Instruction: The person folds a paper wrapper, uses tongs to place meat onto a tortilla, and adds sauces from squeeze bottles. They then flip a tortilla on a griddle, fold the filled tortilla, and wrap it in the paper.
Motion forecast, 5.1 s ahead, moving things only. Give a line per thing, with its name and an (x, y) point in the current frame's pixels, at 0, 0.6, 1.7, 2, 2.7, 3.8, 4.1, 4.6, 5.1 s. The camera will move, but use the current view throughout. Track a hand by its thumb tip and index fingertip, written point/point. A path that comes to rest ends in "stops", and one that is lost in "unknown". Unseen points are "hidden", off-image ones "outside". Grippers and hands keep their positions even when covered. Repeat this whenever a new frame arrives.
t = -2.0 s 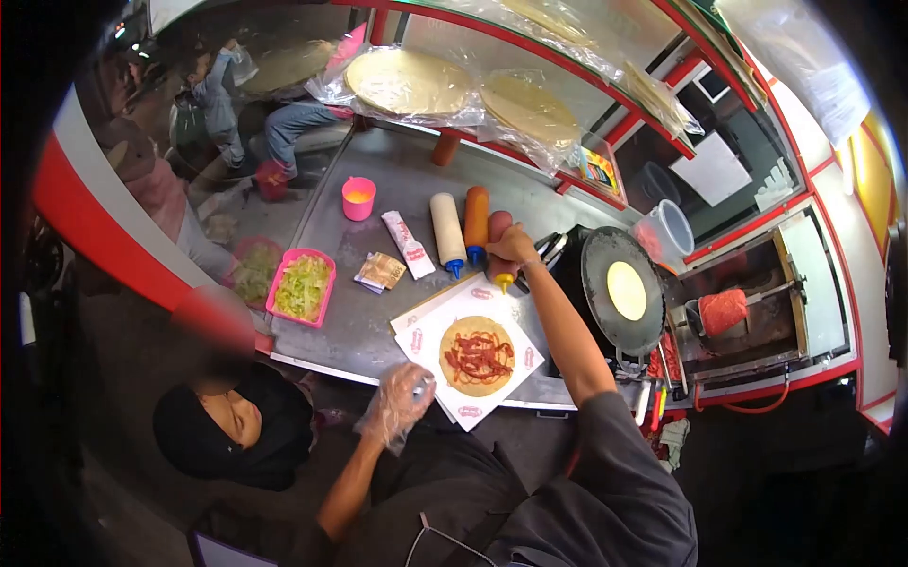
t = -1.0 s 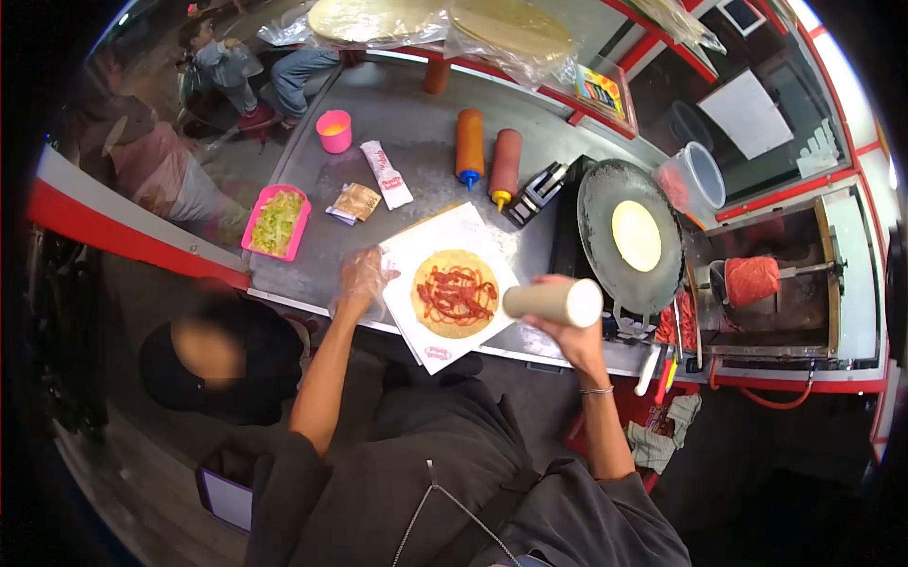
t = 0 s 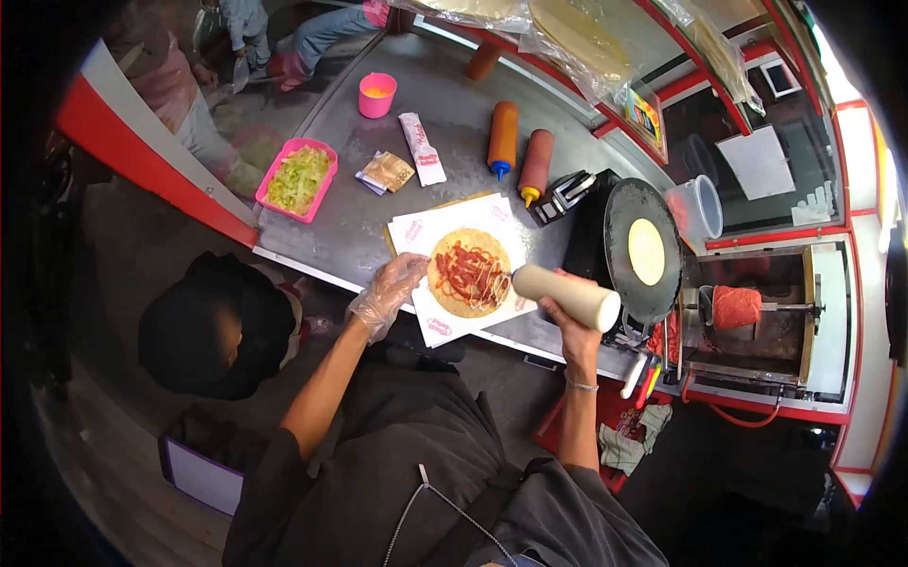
white mayonnaise bottle with blue cap: (565, 295) (525, 288) (548, 301) (563, 280) (476, 131) stops
plain pale tortilla: (645, 251) (645, 251) (645, 251) (645, 251) (645, 251) (632, 220) (645, 225) (647, 253) (647, 253)
metal tongs: (665, 340) (665, 340) (665, 340) (665, 340) (665, 340) (681, 275) (701, 263) (706, 309) (722, 271)
left hand: (425, 265)/(427, 264) (423, 266)/(426, 265) (418, 258)/(426, 260) (421, 259)/(426, 263) (418, 260)/(420, 258) (399, 276)/(387, 270) (447, 278)/(428, 271) (411, 258)/(398, 252) (422, 253)/(409, 255)
right hand: (540, 302)/(564, 280) (498, 296)/(520, 272) (526, 314)/(545, 290) (549, 289)/(568, 261) (592, 222)/(595, 201) (686, 293)/(686, 280) (711, 284)/(707, 267) (714, 334)/(716, 313) (724, 296)/(729, 284)

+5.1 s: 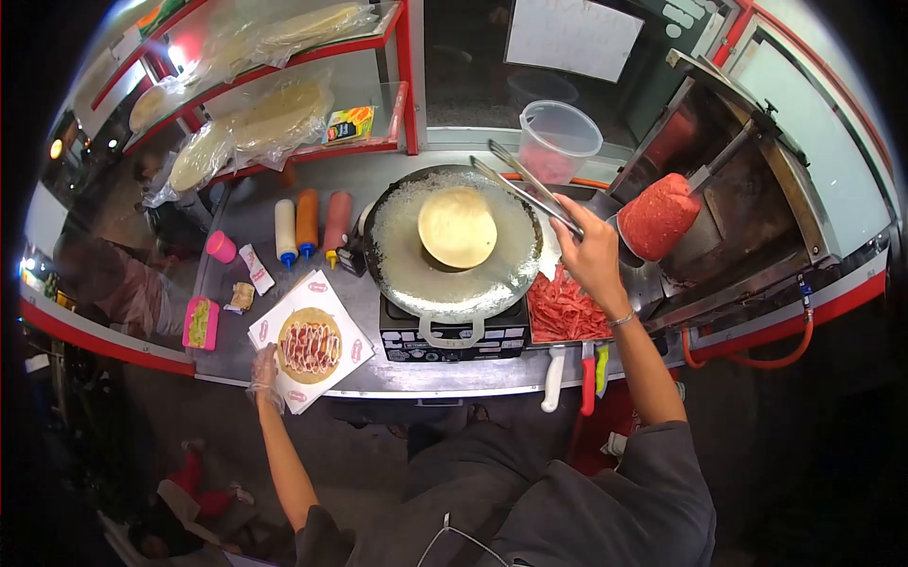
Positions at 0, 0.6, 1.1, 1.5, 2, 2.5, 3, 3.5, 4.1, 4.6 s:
printed white paper wrapper: (311, 342) (311, 342) (311, 342) (311, 343) (302, 343) (308, 343) (315, 339) (304, 350) (298, 358) (319, 342)
metal tongs: (529, 191) (593, 270) (580, 318) stops
left hand: (272, 344)/(277, 348) (271, 345)/(278, 345) (283, 348)/(282, 344) (276, 343)/(278, 342) (273, 350)/(273, 345) (272, 355)/(274, 344) (286, 353)/(280, 343) (297, 348)/(299, 339) (296, 356)/(297, 348) (304, 350)/(320, 339)
right hand: (556, 220)/(556, 198) (594, 301)/(603, 290) (492, 374)/(502, 367) (352, 342)/(367, 324) (324, 344)/(333, 334) (348, 337)/(358, 329) (316, 303)/(335, 296) (295, 324)/(300, 320) (295, 343)/(300, 340) (322, 298)/(330, 290)

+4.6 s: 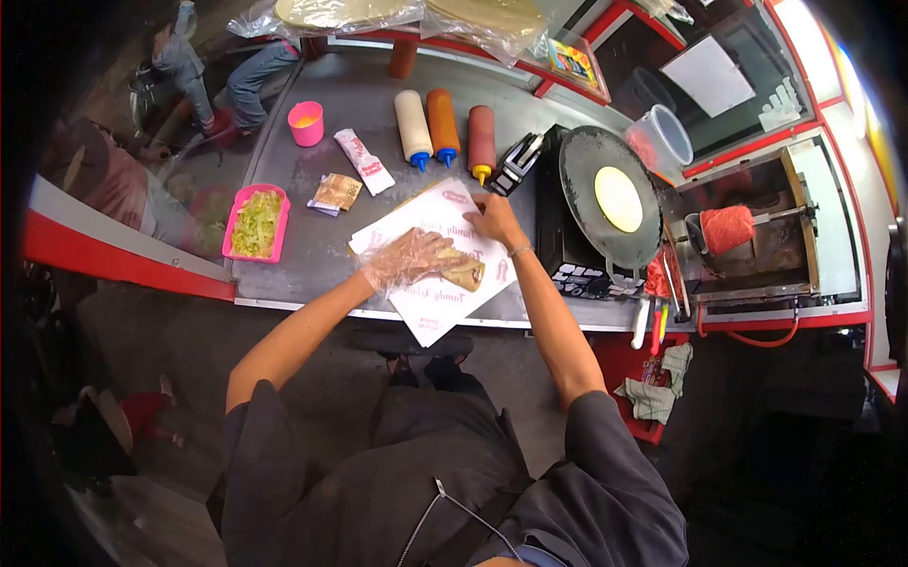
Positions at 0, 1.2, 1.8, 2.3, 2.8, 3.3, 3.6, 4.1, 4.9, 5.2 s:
tortilla filled with meat and sauce: (445, 262) (435, 270) (435, 296) hidden hidden hidden hidden hidden hidden hidden
printed white paper wrapper: (437, 262) (436, 257) (434, 260) (435, 264) (437, 263) (434, 255) (429, 244) (419, 246) (427, 258) (431, 252)
left hand: (433, 271)/(464, 260) (428, 286)/(451, 268) (432, 338)/(450, 301) (435, 272)/(417, 265) (432, 293)/(438, 268) (453, 288)/(440, 256) (459, 284)/(444, 250) (459, 292)/(441, 257) (407, 267)/(406, 266) (396, 234)/(393, 244)
right hand: (467, 214)/(472, 207) (448, 308)/(456, 283) (450, 325)/(449, 317) (447, 269)/(455, 264) (448, 263)/(454, 246) (457, 257)/(455, 249) (453, 241)/(457, 236) (427, 226)/(444, 219) (461, 278)/(440, 250) (460, 281)/(445, 253)

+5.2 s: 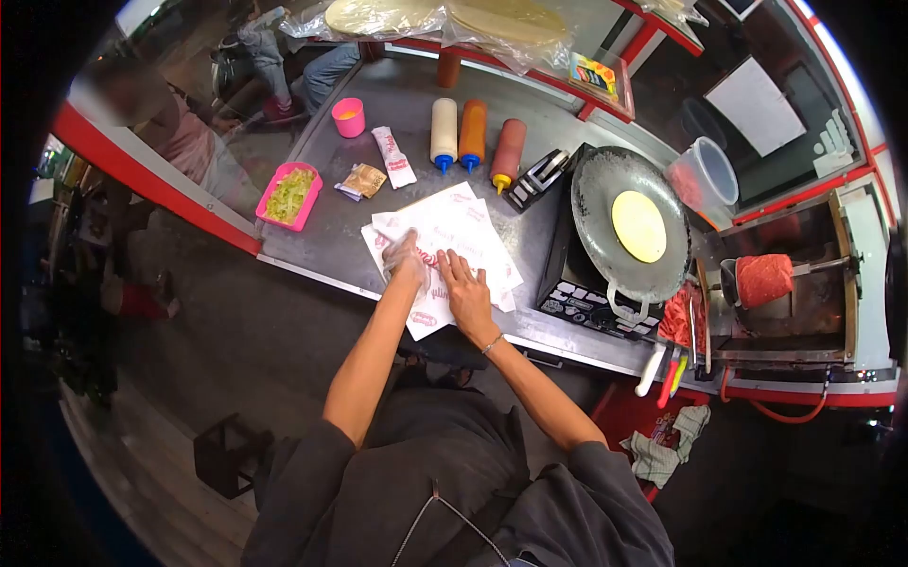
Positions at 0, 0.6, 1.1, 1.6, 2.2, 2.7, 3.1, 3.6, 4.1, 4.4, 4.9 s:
printed white paper wrapper: (440, 251) (434, 255) (434, 244) (428, 257) (445, 243) (446, 254) (431, 255) (437, 265) (473, 267) (487, 236) (483, 224)
left hand: (411, 228)/(409, 238) (409, 276)/(423, 252) (415, 239)/(416, 236) (402, 268)/(411, 251) (440, 254)/(439, 214) (417, 264)/(429, 248) (422, 266)/(432, 251) (423, 269)/(434, 253) (444, 275)/(455, 282) (473, 265)/(484, 261) (482, 219)/(481, 212)
right hand: (455, 280)/(443, 249) (454, 280)/(440, 254) (445, 255)/(448, 242) (437, 276)/(440, 258) (451, 232)/(456, 227) (534, 178)/(532, 184) (508, 213)/(509, 216) (443, 257)/(469, 266) (466, 265)/(502, 275) (478, 242)/(493, 230) (488, 226)/(494, 226)

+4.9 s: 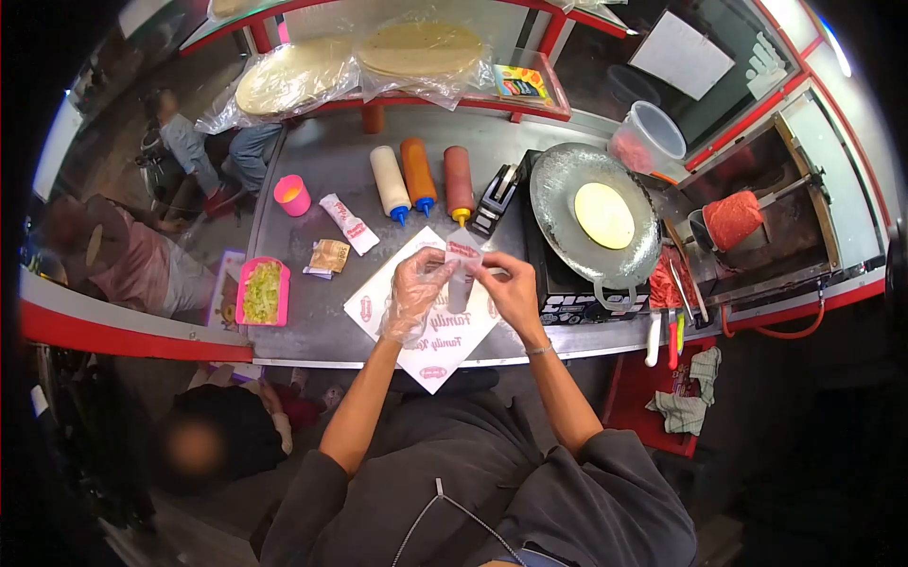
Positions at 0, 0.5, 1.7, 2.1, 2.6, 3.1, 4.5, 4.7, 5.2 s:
printed white paper wrapper: (461, 272) (435, 286) (432, 270) (436, 272) (437, 270) (410, 258) (373, 214) stops
folded banknotes: (328, 258) (328, 258) (328, 258) (328, 258) (328, 258) (328, 258) (539, 393) (539, 410) (582, 380)
cash drawer with metal handle: hidden hidden hidden hidden hidden hidden (548, 364) (542, 377) (567, 385)
left hand: (459, 268)/(455, 261) (436, 312)/(427, 312) (436, 354)/(444, 302) (435, 353)/(442, 303) (436, 351)/(441, 301) (409, 352)/(407, 326) (398, 327)/(389, 315) stops
right hand: (467, 274)/(471, 270) (452, 307)/(458, 309) (493, 206)/(493, 208) (454, 262)/(459, 261) (435, 275)/(443, 258) (403, 270)/(410, 240) (544, 398)/(543, 360) (547, 413)/(537, 381) (586, 393)/(589, 368)

